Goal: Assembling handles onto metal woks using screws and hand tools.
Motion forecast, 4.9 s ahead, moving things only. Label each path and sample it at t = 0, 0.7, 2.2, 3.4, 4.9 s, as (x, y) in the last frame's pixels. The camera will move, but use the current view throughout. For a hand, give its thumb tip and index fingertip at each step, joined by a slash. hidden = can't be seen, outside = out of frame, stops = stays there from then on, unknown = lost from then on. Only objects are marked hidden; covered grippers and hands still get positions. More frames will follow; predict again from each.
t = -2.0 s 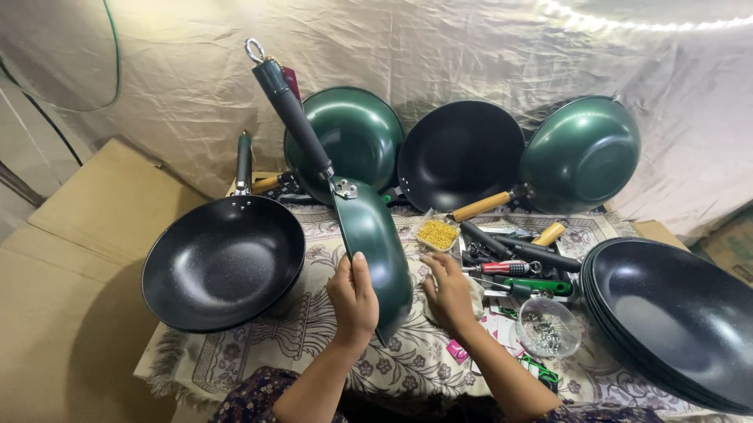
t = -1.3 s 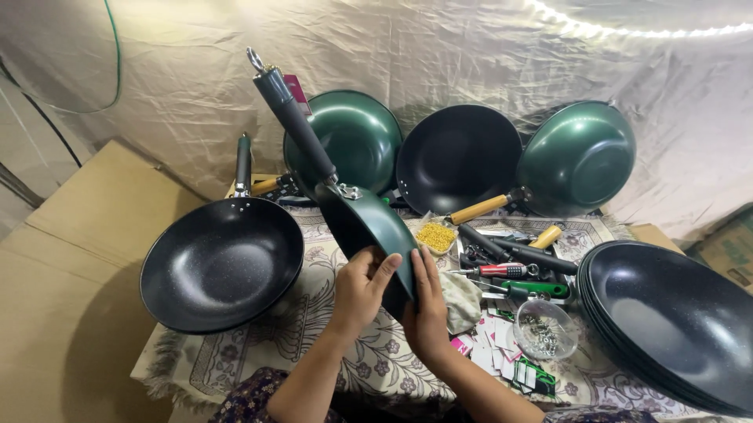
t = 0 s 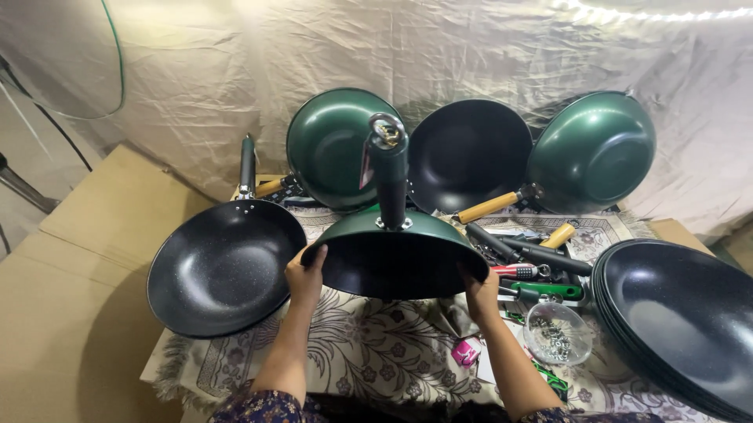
green wok with dark handle and pink tag: (395, 256) (391, 248) (195, 240) (212, 256) (268, 261)
left hand: (327, 245)/(323, 245) (322, 257)/(315, 258) (138, 272)/(124, 273) (156, 301)/(136, 291) (451, 272)/(453, 259)
right hand: (457, 263)/(461, 257) (464, 250)/(463, 260) (299, 239)/(304, 217) (297, 261)/(306, 228) (468, 284)/(475, 249)

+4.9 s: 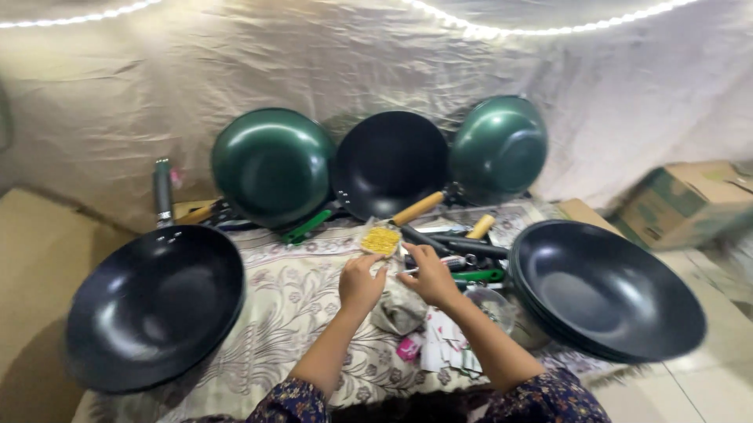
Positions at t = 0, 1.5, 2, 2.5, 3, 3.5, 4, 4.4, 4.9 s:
handleless green wok with black interior: (609, 288) (603, 278) (610, 276) (571, 226) (429, 232) (349, 283) (341, 305) stops
left hand: (383, 269)/(383, 257) (524, 266)/(518, 268) (526, 263)/(519, 266) (476, 233)/(470, 215) (343, 239)/(337, 250) (273, 263)/(266, 270) (276, 270)/(267, 277) (273, 269)/(274, 268) (286, 255)/(292, 253)
right hand: (400, 278)/(402, 245) (682, 317)/(693, 312) (692, 310)/(708, 304) (658, 250)/(676, 244) (510, 231)/(519, 231) (427, 283)/(435, 280) (413, 321)/(423, 319) (404, 303)/(417, 314) (413, 319)/(422, 322)

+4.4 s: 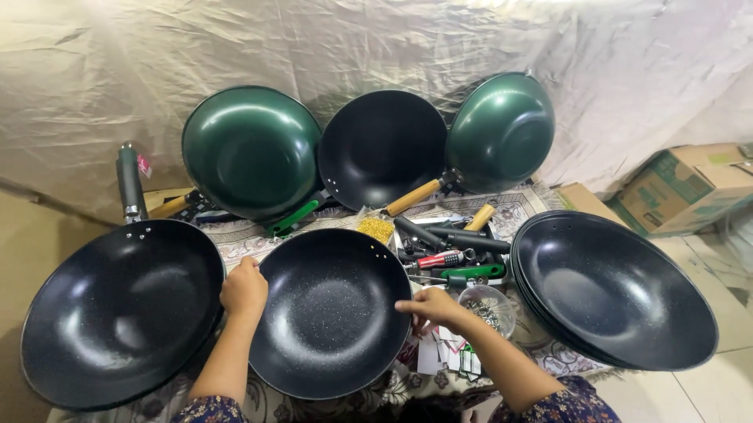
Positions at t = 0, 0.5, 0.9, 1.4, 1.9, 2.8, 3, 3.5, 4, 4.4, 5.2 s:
handleless green wok with black interior: (328, 313) (327, 316) (321, 315) (317, 311) stops
left hand: (254, 270)/(255, 269) (268, 254)/(274, 251) (288, 241)/(295, 238) (308, 230)/(312, 230) (399, 251)/(398, 242) (436, 265)/(436, 257) (440, 263)/(443, 243) (442, 258)/(436, 243) (436, 253)/(433, 243) (435, 258)/(438, 239) (445, 291)/(443, 269)
right hand: (396, 307)/(410, 317) (405, 325)/(415, 328) (400, 305)/(408, 308) (394, 322)/(406, 324) (433, 277)/(436, 278) (478, 258)/(474, 258) (481, 259)/(477, 261) (480, 247)/(475, 245) (471, 260)/(464, 233) (484, 247)/(470, 231) (483, 252)/(482, 249)

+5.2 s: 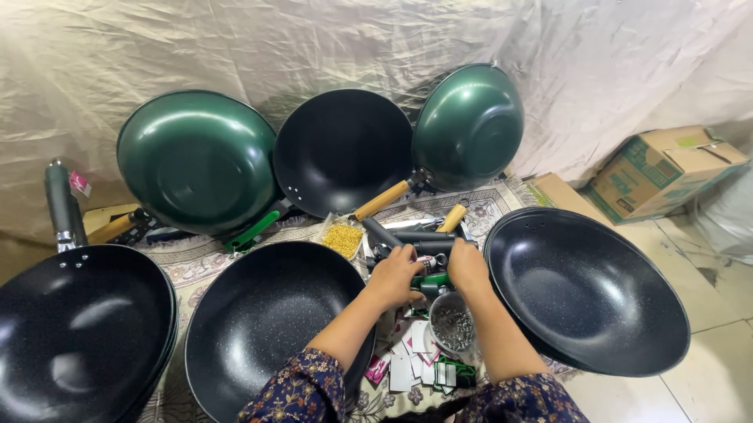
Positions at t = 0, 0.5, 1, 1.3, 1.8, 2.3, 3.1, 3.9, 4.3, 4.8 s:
metal handle bracket: hidden hidden hidden hidden hidden hidden hidden hidden (443, 281) (426, 261)
red flag-pattern screwdriver: (425, 263) (422, 264) (420, 264) (419, 264) (413, 269) (404, 256) (402, 249) stops
black wok handle: (381, 233) (381, 233) (381, 233) (381, 233) (381, 233) (376, 236) (370, 232) (348, 239) stops
dark green screwdriver: (429, 289) (429, 289) (429, 289) (429, 289) hidden hidden (411, 255) stops
left hand: (422, 300)/(418, 276) (431, 289)/(425, 274) (416, 274)/(416, 265) (411, 271)/(409, 260) (402, 283)/(400, 278) (390, 277)/(390, 271) (392, 288)/(396, 276) (401, 286)/(398, 273) (417, 293)/(417, 270) (432, 270)/(432, 269)
right hand: (460, 255)/(460, 250) (456, 259)/(459, 249) (460, 259)/(460, 249) (454, 259)/(451, 257) (431, 299)/(428, 280) (439, 266)/(437, 257) (441, 285)/(427, 263) (455, 273)/(453, 275) (444, 274)/(443, 270) (431, 258)/(428, 248)

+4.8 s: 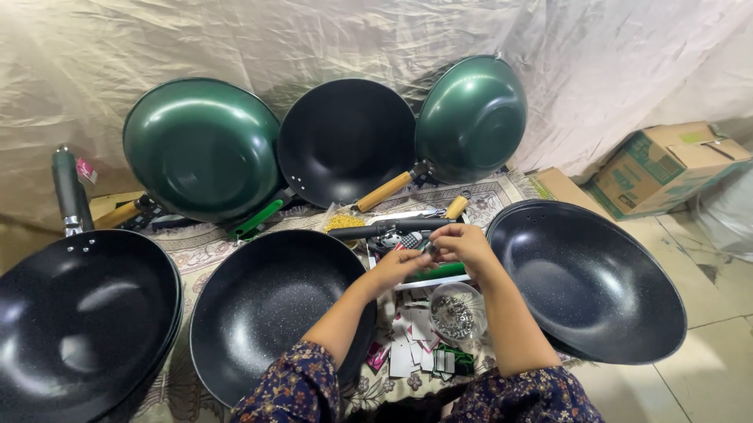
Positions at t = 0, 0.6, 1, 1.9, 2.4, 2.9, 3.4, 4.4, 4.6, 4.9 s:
handleless green wok with black interior: (281, 320) (281, 320) (281, 320) (281, 320) (281, 320) (278, 306) (266, 294) (257, 323) stops
metal handle bracket: (428, 249) (363, 276) (335, 285) (336, 285) (358, 281) (369, 274) (369, 278) (327, 290) (320, 290) (316, 293)
left hand: (434, 258)/(433, 258) (348, 287)/(345, 264) (330, 305)/(324, 278) (329, 299)/(319, 285) (347, 304)/(342, 287) (365, 335)/(361, 304) (327, 332)/(341, 302) (290, 284)/(286, 295) (284, 285)/(282, 296) (284, 287)/(280, 299)
right hand: (433, 246)/(430, 237) (376, 260)/(373, 252) (351, 253)/(345, 249) (339, 281)/(340, 275) (356, 281)/(355, 274) (369, 275)/(365, 275) (365, 282)/(357, 284) (319, 289)/(320, 282) stops

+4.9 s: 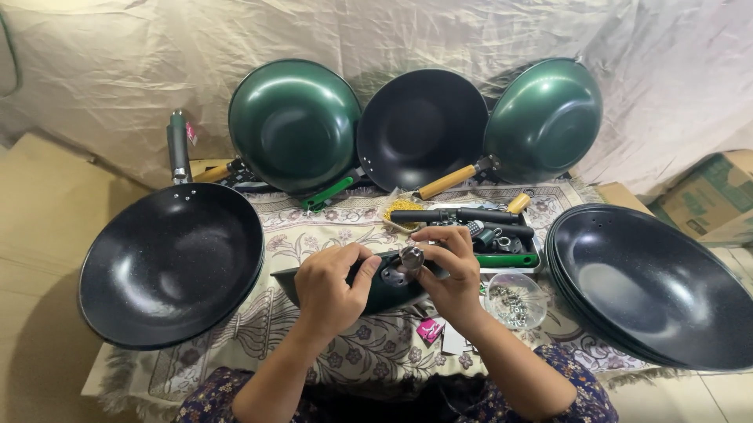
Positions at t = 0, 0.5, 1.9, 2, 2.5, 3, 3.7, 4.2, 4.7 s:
left hand: (378, 254)/(371, 266) (374, 259)/(370, 269) (372, 272)/(359, 265) stops
right hand: (405, 260)/(407, 254) (398, 268)/(405, 260) (404, 276)/(407, 248) stops

